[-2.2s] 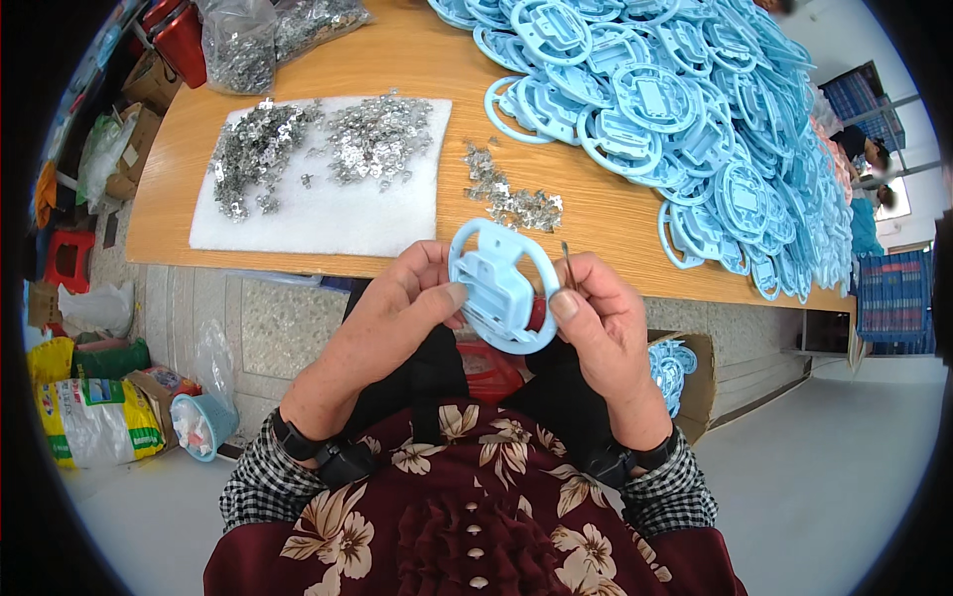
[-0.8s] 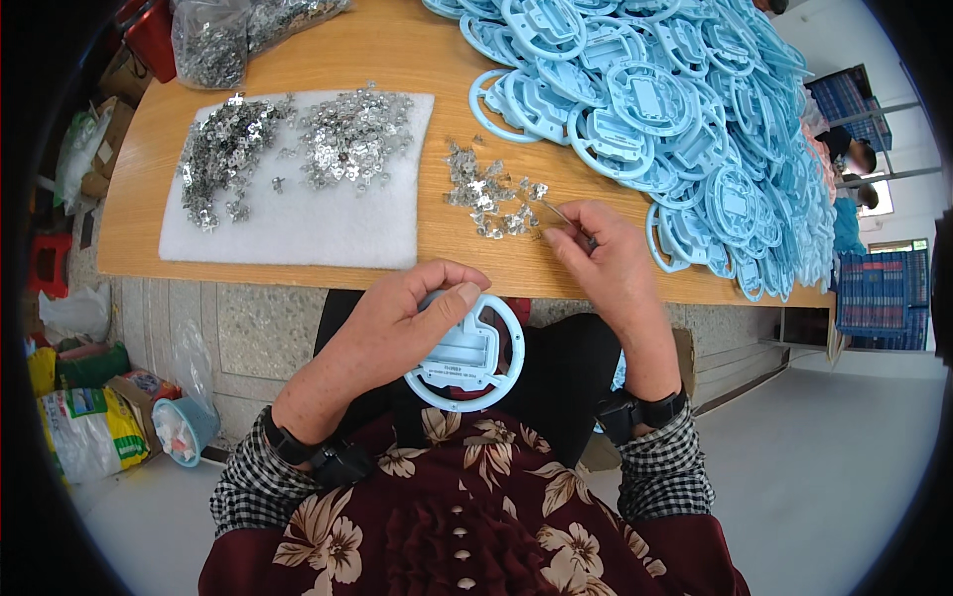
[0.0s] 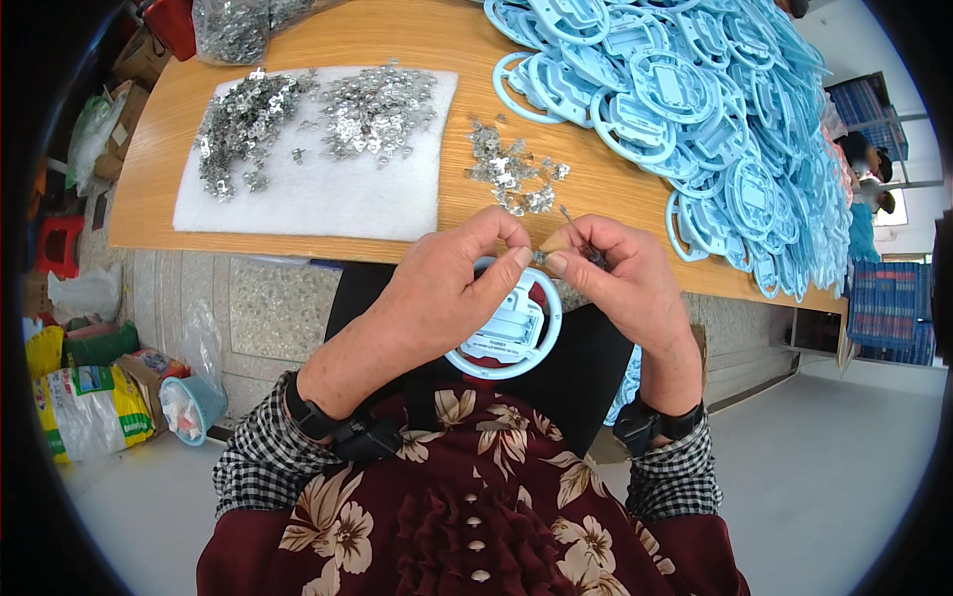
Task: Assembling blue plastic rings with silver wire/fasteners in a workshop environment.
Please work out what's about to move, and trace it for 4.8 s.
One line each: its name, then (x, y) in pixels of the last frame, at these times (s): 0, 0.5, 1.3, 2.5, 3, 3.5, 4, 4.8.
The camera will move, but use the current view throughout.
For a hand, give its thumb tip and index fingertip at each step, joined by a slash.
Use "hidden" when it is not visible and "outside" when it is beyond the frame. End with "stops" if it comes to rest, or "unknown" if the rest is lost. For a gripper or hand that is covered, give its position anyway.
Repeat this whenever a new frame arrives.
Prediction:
light blue plastic ring: (502, 319) (508, 315) (513, 294) (507, 268) (507, 272) (505, 271) (506, 272) (505, 284)
small black-handled screwdriver: (578, 231) (568, 213) (597, 253) (549, 242) (556, 250) (558, 259) (548, 253) (605, 256)
small silver metal clip: (539, 258) (533, 244) (559, 282) hidden hidden hidden hidden hidden
left hand: (525, 259)/(514, 256) (519, 245)/(511, 248) (505, 283)/(507, 235) (504, 254)/(492, 212) (511, 256)/(497, 218) (508, 257)/(499, 217) (508, 257)/(498, 219) (497, 261)/(497, 207)
right hand: (555, 259)/(557, 264) (545, 248)/(542, 257) (569, 284)/(568, 283) (550, 260)/(561, 254) (551, 265)/(557, 253) (549, 271)/(555, 260) (550, 268)/(553, 253) (563, 261)/(537, 257)

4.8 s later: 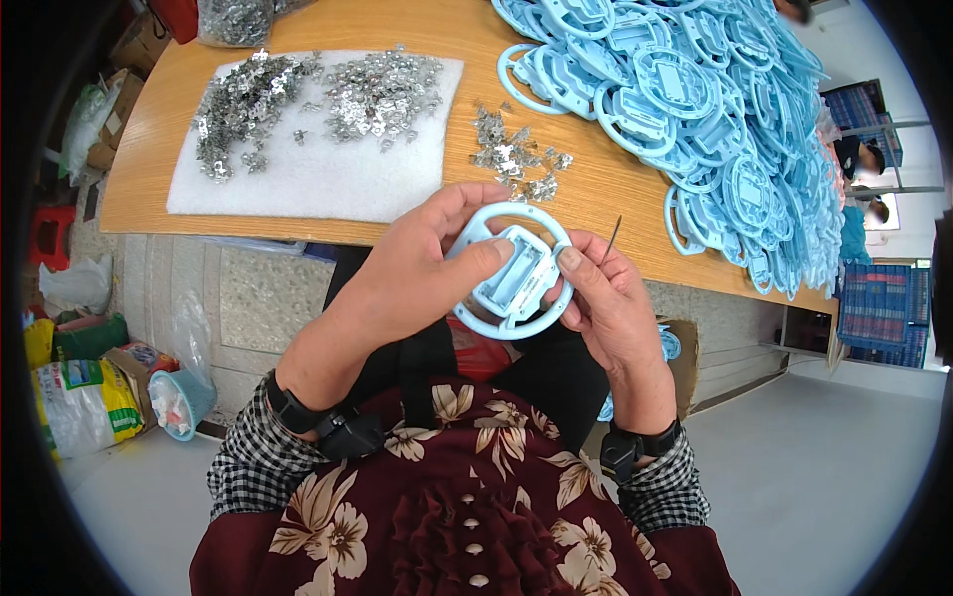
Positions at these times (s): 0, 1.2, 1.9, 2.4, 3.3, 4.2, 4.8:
light blue plastic ring: (509, 271) (461, 286) (476, 298) (425, 294) (445, 275) (470, 263) (471, 266)
small black-handled screwdriver: (609, 246) (558, 283) (482, 180) (440, 127) (534, 217) (497, 243) (509, 279)
left hand: (503, 247)/(502, 194) (485, 250)/(516, 248) (443, 262)/(473, 232) (399, 270)/(424, 228) (430, 209)/(455, 190) (449, 212)/(460, 210) (448, 210)/(457, 203)
right hand: (568, 249)/(541, 246) (498, 270)/(513, 228) (534, 241)/(536, 242) (429, 141)/(439, 126) (505, 252)/(501, 253) (496, 249)/(500, 233) (513, 284)/(495, 245)

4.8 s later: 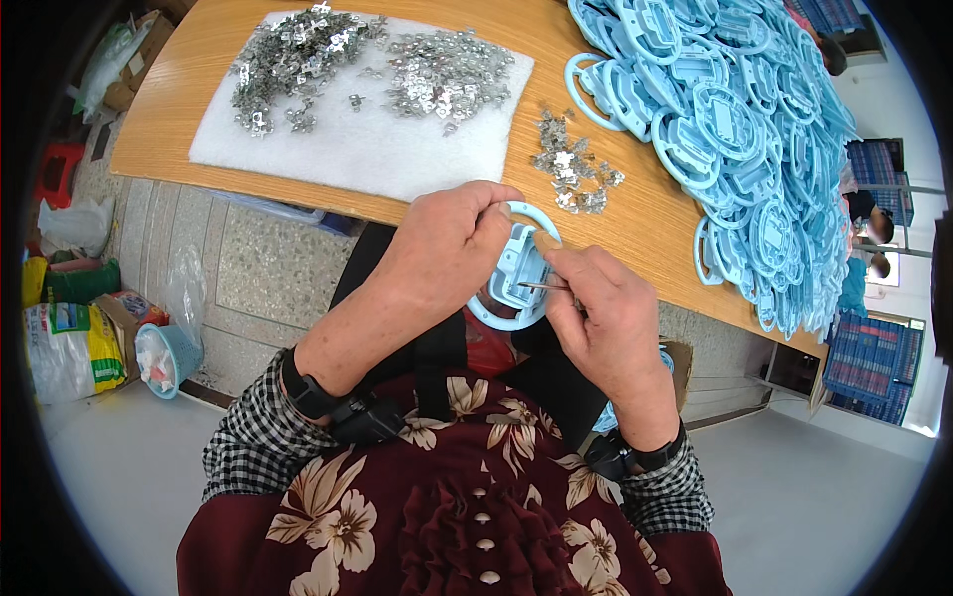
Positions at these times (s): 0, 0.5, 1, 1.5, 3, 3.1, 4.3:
light blue plastic ring: (512, 267) (515, 266) (514, 267) (519, 266) (515, 273) (519, 276) (529, 306)
small black-handled screwdriver: (552, 286) (576, 248) hidden hidden (563, 259) (585, 267) (601, 273)
left hand: (500, 207)/(505, 201) (501, 206)/(505, 199) (501, 207)/(510, 204) (504, 209)/(507, 200) (502, 213)/(514, 207) (502, 212)/(517, 207) (546, 281)/(560, 299)
right hand: (554, 292)/(545, 250) (570, 274)/(569, 236) (586, 283)/(563, 235) (585, 283)/(562, 234) (587, 286)/(598, 274) (588, 289)/(603, 277) (558, 299)/(564, 305)

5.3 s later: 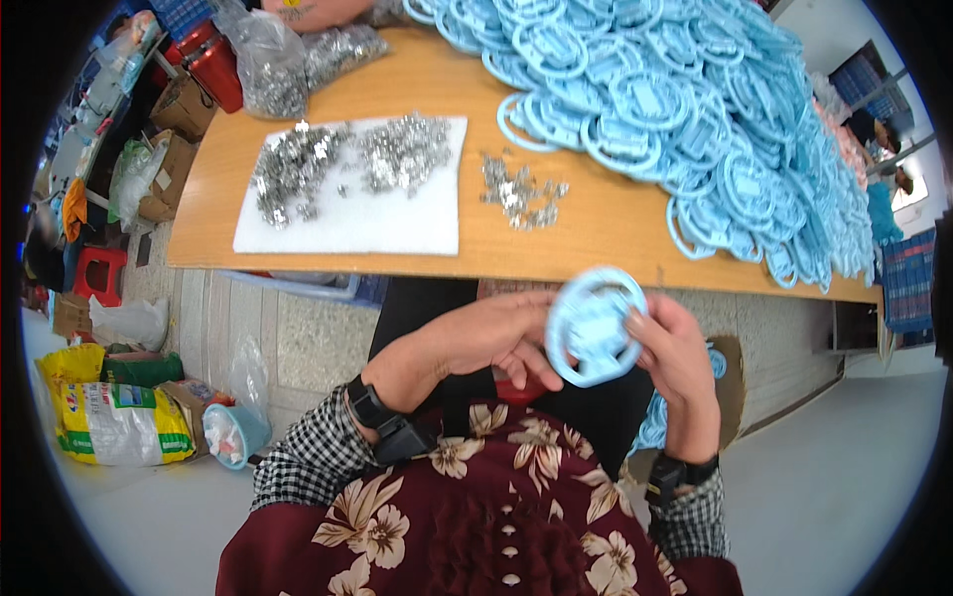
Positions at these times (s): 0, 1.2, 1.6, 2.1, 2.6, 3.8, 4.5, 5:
light blue plastic ring: hidden (526, 53) (495, 331) (450, 329) (415, 333) (421, 249) (516, 284) (500, 274)
small black-handled screwdriver: hidden (703, 324) (571, 221) (539, 145) (350, 178) (519, 205) (599, 267) (592, 236)
small silver metal clip: hidden hidden hidden hidden hidden (485, 243) (558, 301) (548, 258)
left hand: (557, 315)/(575, 315) (508, 14)/(518, 33) (494, 275)/(506, 284) (450, 283)/(471, 285) (412, 285)/(432, 286) (381, 213)/(405, 201) (514, 303)/(514, 256) (508, 273)/(503, 238)
right hand: (628, 315)/(618, 313) (686, 329)/(666, 332) (548, 233)/(554, 226) (531, 154)/(532, 145) (363, 188)/(359, 173) (496, 246)/(497, 246) (570, 300)/(569, 296) (558, 264)/(553, 256)

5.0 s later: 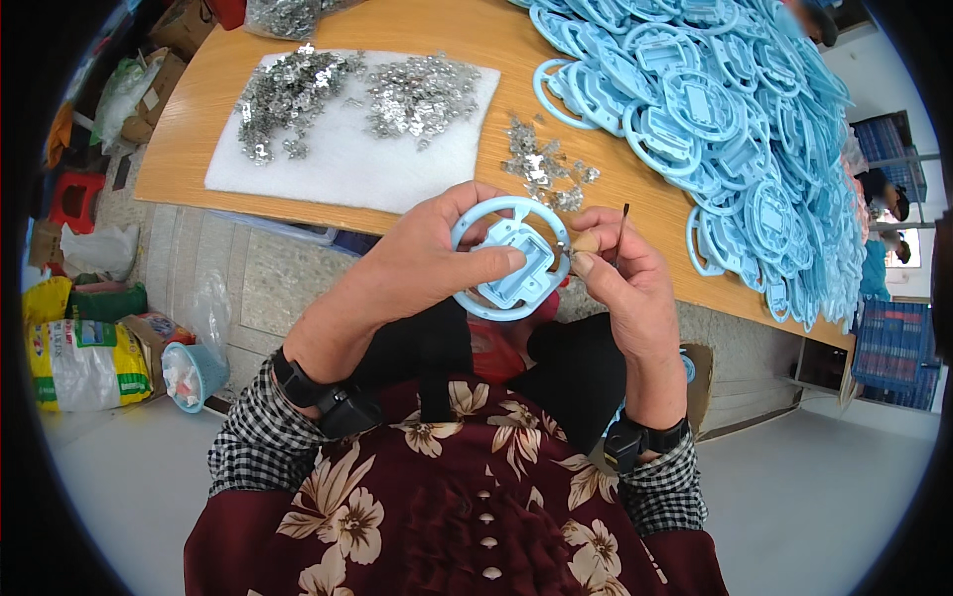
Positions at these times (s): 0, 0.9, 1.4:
small black-handled screwdriver: (619, 237) (546, 250) (553, 221)
left hand: (521, 261)/(518, 216) (504, 223)/(489, 202) (499, 223)/(491, 202)
right hand: (577, 259)/(572, 249) (550, 256)/(540, 222) (557, 254)/(552, 204)

